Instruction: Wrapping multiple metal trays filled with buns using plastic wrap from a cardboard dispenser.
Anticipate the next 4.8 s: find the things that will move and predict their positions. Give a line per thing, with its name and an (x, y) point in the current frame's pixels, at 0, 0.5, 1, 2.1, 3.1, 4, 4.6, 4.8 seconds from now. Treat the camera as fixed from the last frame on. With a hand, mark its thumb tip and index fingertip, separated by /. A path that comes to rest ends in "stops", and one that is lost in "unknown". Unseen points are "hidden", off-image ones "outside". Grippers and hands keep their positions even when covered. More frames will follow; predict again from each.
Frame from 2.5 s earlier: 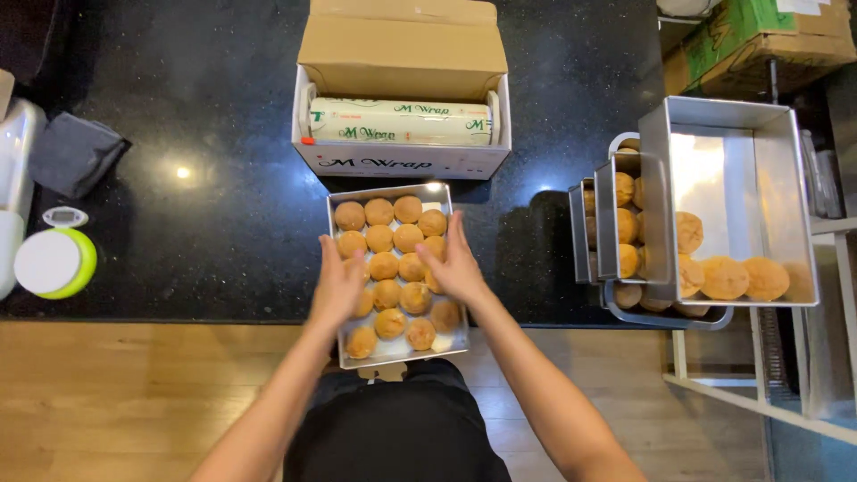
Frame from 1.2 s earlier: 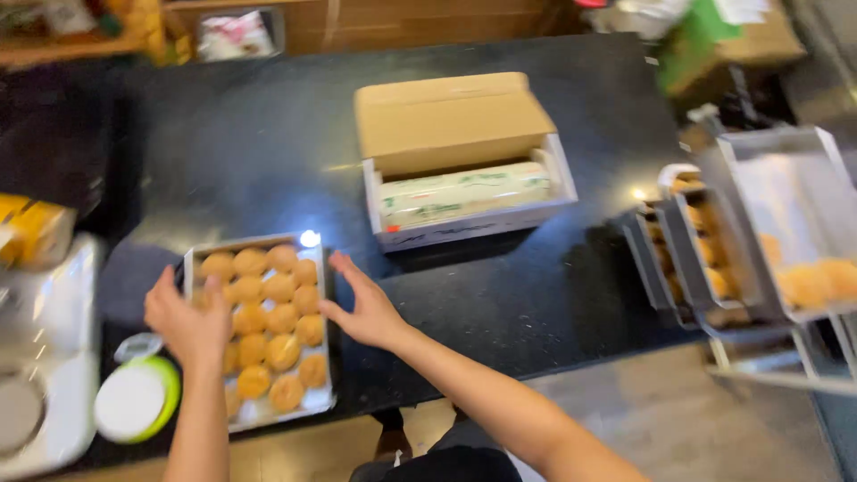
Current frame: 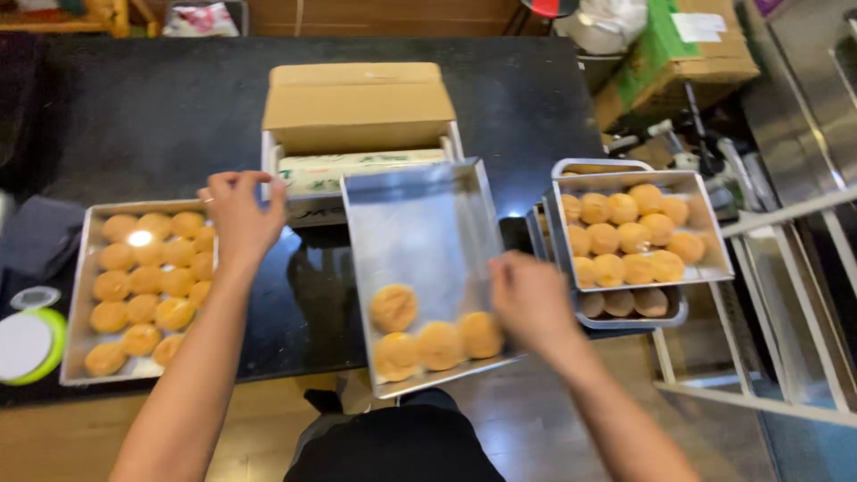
metal tray with four buns: (431, 274) (388, 280) (360, 311) (360, 311) (360, 311) (360, 311) (360, 311) (354, 330)
roll of plastic wrap: (362, 169) (362, 169) (364, 175) (381, 193) (352, 198) stops
red slide cutter: (290, 207) (290, 207) (290, 207) (290, 207) (266, 236) (447, 212) stops
clear plastic wrap sheet: hidden hidden (360, 176) (381, 320) (343, 329) (357, 318) (365, 323) (362, 330)
left hand: (283, 188)/(268, 183) (301, 185)/(289, 188) (288, 171)/(288, 175) (299, 412)/(297, 424) (272, 262)/(275, 261) (291, 248)/(292, 259) (293, 250)/(303, 268) (300, 271)/(299, 276)
right hand: (496, 264)/(499, 271) (424, 276)/(438, 280) (427, 166)/(437, 171) (462, 386)/(463, 404) (232, 241)/(240, 230) (416, 242)/(411, 242) (418, 245)/(417, 253) (413, 260)/(416, 257)

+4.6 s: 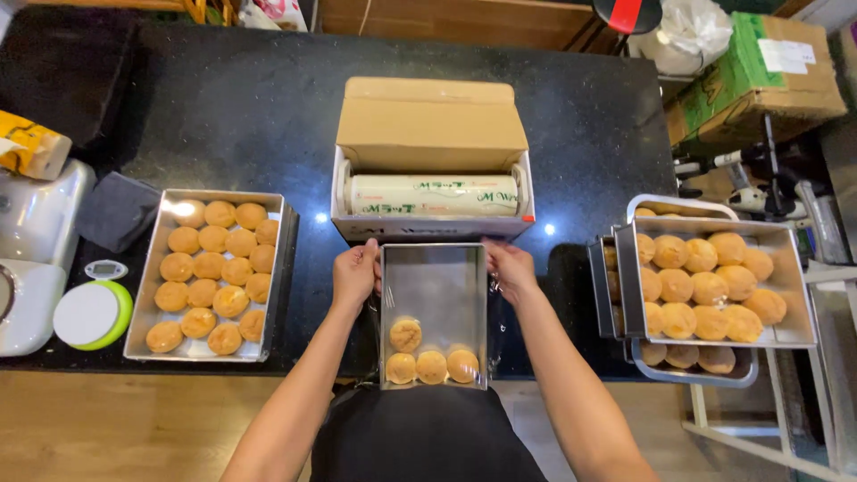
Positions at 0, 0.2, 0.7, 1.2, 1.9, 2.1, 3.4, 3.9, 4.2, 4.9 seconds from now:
metal tray with four buns: (434, 316) (431, 321) (445, 316) (450, 315) (451, 329) (451, 329) (419, 306) (439, 300) (437, 309) (146, 287)
clear plastic wrap sheet: (435, 315) (430, 320) (441, 316) (445, 314) (443, 325) (446, 316) (420, 299) (437, 297) (436, 306) (154, 285)
left hand: (374, 242)/(381, 260) (376, 262)/(374, 266) (384, 300)/(389, 303) (386, 296)/(380, 304) (385, 377)/(389, 372) (397, 382)/(399, 388) (366, 320)/(367, 326) (385, 312)/(382, 284) (386, 299)/(377, 275) (115, 338)/(85, 330)
right hand: (485, 242)/(483, 249) (478, 256)/(480, 253) (490, 277)/(487, 283) (496, 273)/(492, 286) (507, 322)/(506, 313) (507, 352)/(500, 358) (469, 279)/(465, 290) (488, 277)/(480, 268) (476, 268)/(476, 240) (108, 235)/(128, 214)

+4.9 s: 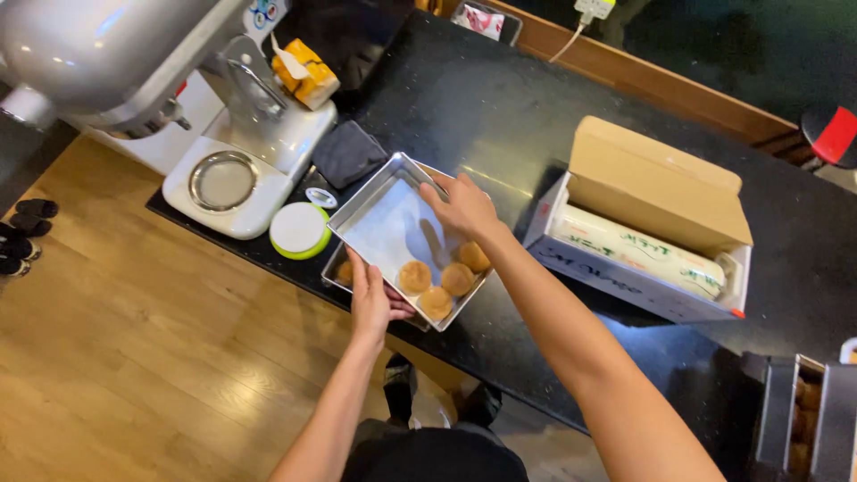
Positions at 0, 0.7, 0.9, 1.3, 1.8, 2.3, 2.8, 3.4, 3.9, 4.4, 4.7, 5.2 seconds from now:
metal tray with fourteen buns: outside outside outside outside (749, 423) (561, 376) (599, 410) stops
roll of plastic wrap: (640, 253) (640, 253) (640, 253) (640, 253) (640, 253) (640, 253) (640, 253) (625, 271) (680, 309) (641, 287) stops
red slide cutter: (738, 313) (738, 313) (738, 313) (738, 313) (738, 313) (738, 313) (738, 313) (738, 313) (738, 313) (738, 313) (738, 313) (685, 351)
clear plastic wrap sheet: hidden hidden hidden hidden hidden hidden (612, 283) (746, 213) (594, 439) (575, 420) (583, 408) (592, 403)
left hand: (378, 269)/(353, 248) (405, 261)/(387, 246) (520, 261)/(515, 239) (617, 270)/(615, 251) (570, 252)/(559, 239) (561, 243)/(539, 237) (552, 247)/(544, 245) (683, 109)/(674, 137) outside (488, 428)/(482, 443) (510, 383)/(512, 385) (744, 366)/(746, 361)
right hand: (426, 191)/(433, 180) (504, 207)/(509, 199) (688, 279)/(696, 274) outside outside (617, 400)/(624, 403) (696, 316)/(707, 330) outside outside outside outside (695, 368)/(684, 361)

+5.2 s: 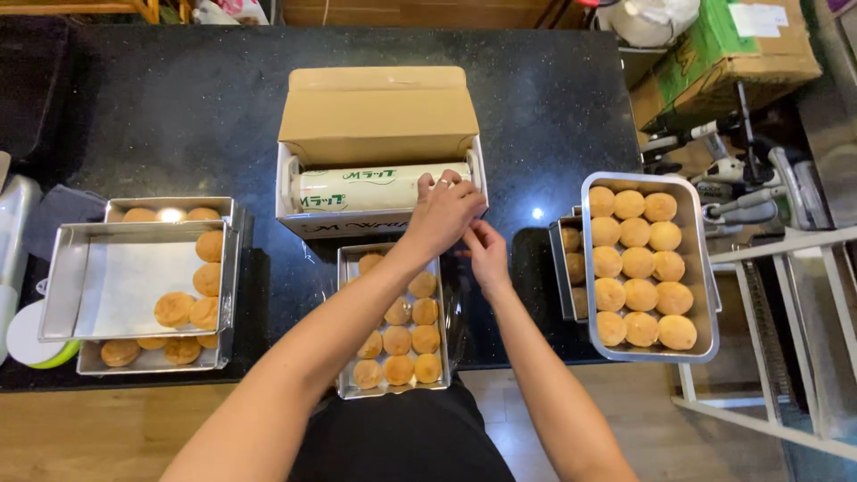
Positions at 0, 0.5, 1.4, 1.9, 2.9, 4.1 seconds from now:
metal tray with fourteen buns: (392, 319) (392, 319) (392, 319) (357, 325) (370, 317) (402, 306)
red slide cutter: (473, 210) (256, 213) stops
clear plastic wrap sheet: (395, 311) (381, 306) (365, 327) (366, 325) (373, 316) (402, 307)
left hand: (476, 212)/(477, 206) (280, 237)/(273, 238) (299, 259)/(301, 252) (307, 282)/(317, 285) (306, 296)/(315, 295) (336, 352)/(337, 357)
right hand: (466, 228)/(459, 226) (437, 233)/(428, 232) (421, 255)/(423, 249) (427, 270)/(421, 267) (437, 256)/(429, 259) (466, 354)/(459, 359)

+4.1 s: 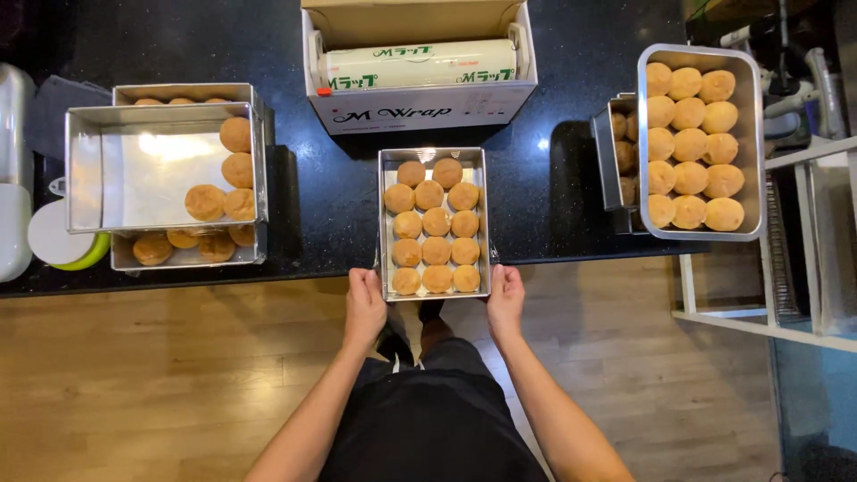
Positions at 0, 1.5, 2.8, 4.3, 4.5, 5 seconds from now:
metal tray with fourteen buns: (434, 224) (402, 243) (11, 209) (4, 234) stops
rounded metal tray of buns: (699, 142) (699, 142) (699, 142) (558, 180) (423, 223) (243, 230)
clear plastic wrap sheet: (434, 225) (402, 244) (16, 209) (4, 234) stops
left hand: (373, 273)/(373, 279) (370, 203)/(360, 171) outside (473, 218)/(472, 177) (366, 263)/(364, 223) (274, 247)/(240, 215)
right hand: (500, 268)/(492, 274) (428, 184)/(436, 160) (46, 166)/(79, 146) (627, 189)/(632, 196) (501, 228)/(505, 236) (392, 210)/(409, 206)

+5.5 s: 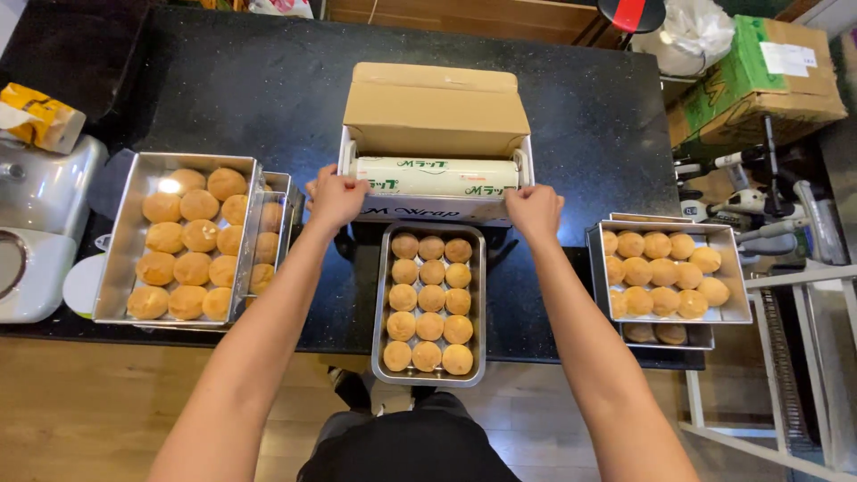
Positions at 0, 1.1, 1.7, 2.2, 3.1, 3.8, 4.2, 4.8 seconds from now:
rounded metal tray of buns: (430, 304) (430, 304) (430, 304) (430, 304) (430, 304) (430, 304) (401, 345) (404, 327)
roll of plastic wrap: (437, 177) (464, 204) (424, 218) stops
red slide cutter: (361, 226) (361, 226) (361, 226) (361, 226) (498, 241) (488, 237) stops
clear plastic wrap sheet: (435, 191) (448, 346) (441, 333) (434, 344) (414, 329) (411, 329) (411, 342) (415, 327)
left hand: (369, 182)/(362, 186) (346, 455)/(346, 467) (374, 393)/(368, 402) (357, 349)/(366, 349) (352, 255)/(354, 254) (356, 245)/(359, 250) (360, 261)/(361, 275) (356, 287)/(362, 290)
right hand: (510, 188)/(517, 197) (538, 470)/outside (500, 409)/(510, 422) (525, 350)/(523, 346) (514, 244)/(534, 242) (471, 251)/(469, 263) (466, 265)/(471, 277) (479, 288)/(470, 286)

